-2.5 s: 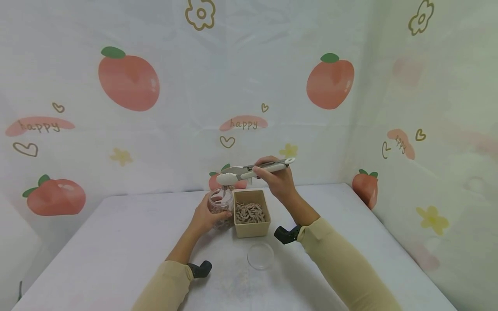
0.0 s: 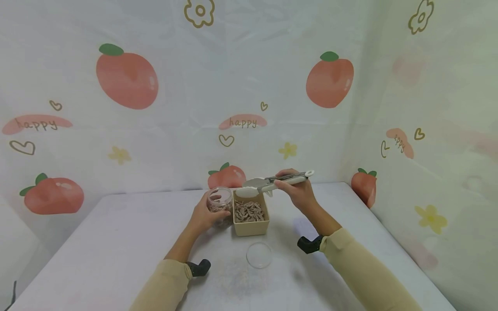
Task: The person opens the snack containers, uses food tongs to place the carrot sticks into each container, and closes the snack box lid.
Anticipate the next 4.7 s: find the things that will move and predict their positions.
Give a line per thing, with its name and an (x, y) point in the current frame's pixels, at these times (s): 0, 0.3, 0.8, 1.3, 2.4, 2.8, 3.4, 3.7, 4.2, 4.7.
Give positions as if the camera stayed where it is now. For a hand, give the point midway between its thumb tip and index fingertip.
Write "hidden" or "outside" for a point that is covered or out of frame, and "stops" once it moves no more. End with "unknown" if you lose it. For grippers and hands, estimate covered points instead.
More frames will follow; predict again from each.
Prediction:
metal food tongs with white tips: (272, 183) (273, 191) (270, 199) (266, 200) (264, 200) (266, 197) (264, 202) (264, 201) (268, 197) (272, 186)
bunch of pale purple snack sticks: hidden hidden hidden hidden hidden hidden hidden (246, 211) (247, 207) (248, 198)
right hand: (273, 180) (275, 188) (267, 197) (264, 196) (262, 196) (267, 195) (264, 200) (264, 199) (266, 195) (272, 184)

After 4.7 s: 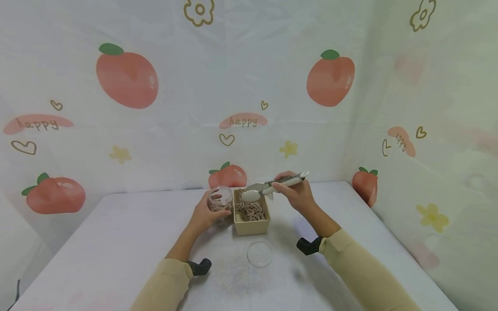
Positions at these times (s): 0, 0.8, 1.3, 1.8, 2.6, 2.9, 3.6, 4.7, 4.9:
metal food tongs with white tips: (272, 186) (257, 175) (252, 177) (255, 177) (272, 179) (273, 186) (271, 194) (266, 194) (267, 194)
bunch of pale purple snack sticks: (248, 197) (229, 185) (221, 199) hidden hidden hidden hidden hidden hidden
right hand: (272, 184) (256, 171) (252, 174) (255, 173) (273, 175) (274, 183) (268, 191) (264, 191) (264, 192)

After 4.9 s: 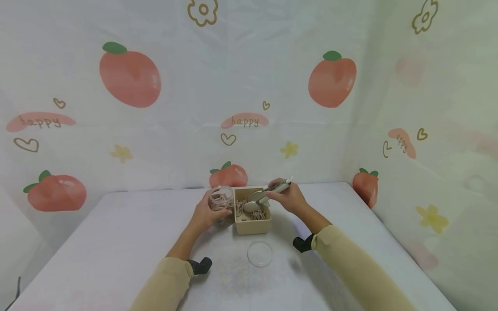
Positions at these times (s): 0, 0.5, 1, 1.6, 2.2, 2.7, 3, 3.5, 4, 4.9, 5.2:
metal food tongs with white tips: (268, 194) (266, 195) (264, 198) (263, 201) (263, 200) (265, 197) (268, 195) (273, 186) (267, 175) (248, 180) (252, 179)
bunch of pale purple snack sticks: hidden hidden hidden (246, 207) (247, 205) (248, 204) (248, 203) (250, 192) (240, 179) (222, 197) hidden
right hand: (265, 192) (264, 191) (263, 195) (262, 201) (261, 199) (264, 196) (269, 193) (272, 184) (265, 172) (247, 178) (253, 176)

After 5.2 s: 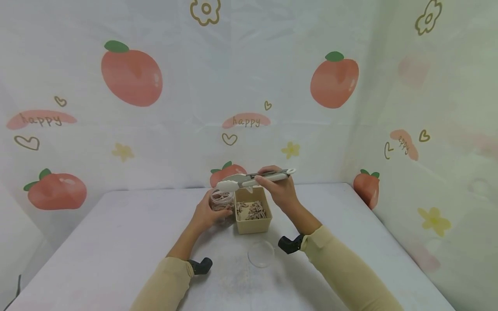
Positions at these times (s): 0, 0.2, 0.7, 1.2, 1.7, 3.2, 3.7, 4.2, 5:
metal food tongs with white tips: (254, 179) (260, 177) (270, 175) (272, 183) (275, 190) (273, 191) stops
right hand: (255, 176) (260, 174) (269, 171) (271, 178) (271, 184) (270, 188) (268, 188) stops

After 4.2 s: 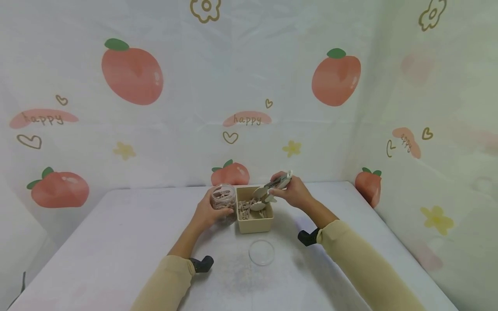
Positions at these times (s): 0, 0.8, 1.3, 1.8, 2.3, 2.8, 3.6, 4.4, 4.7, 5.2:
metal food tongs with white tips: (271, 190) (270, 191) (270, 194) (272, 193) (275, 185) (278, 178) (279, 169) (261, 166) (255, 168) (253, 175)
bunch of pale purple snack sticks: (256, 203) (255, 203) (254, 203) (254, 202) (253, 195) (252, 187) (249, 175) (231, 172) (223, 175) (221, 179)
right hand: (268, 187) (268, 190) (268, 193) (270, 192) (273, 183) (276, 176) (277, 166) (260, 163) (253, 166) (255, 171)

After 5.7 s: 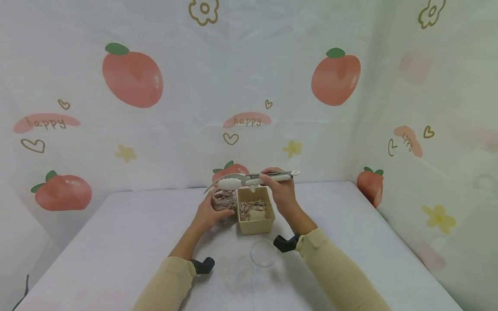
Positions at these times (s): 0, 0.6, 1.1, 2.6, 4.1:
bunch of pale purple snack sticks: (223, 183) (222, 184) (223, 195) stops

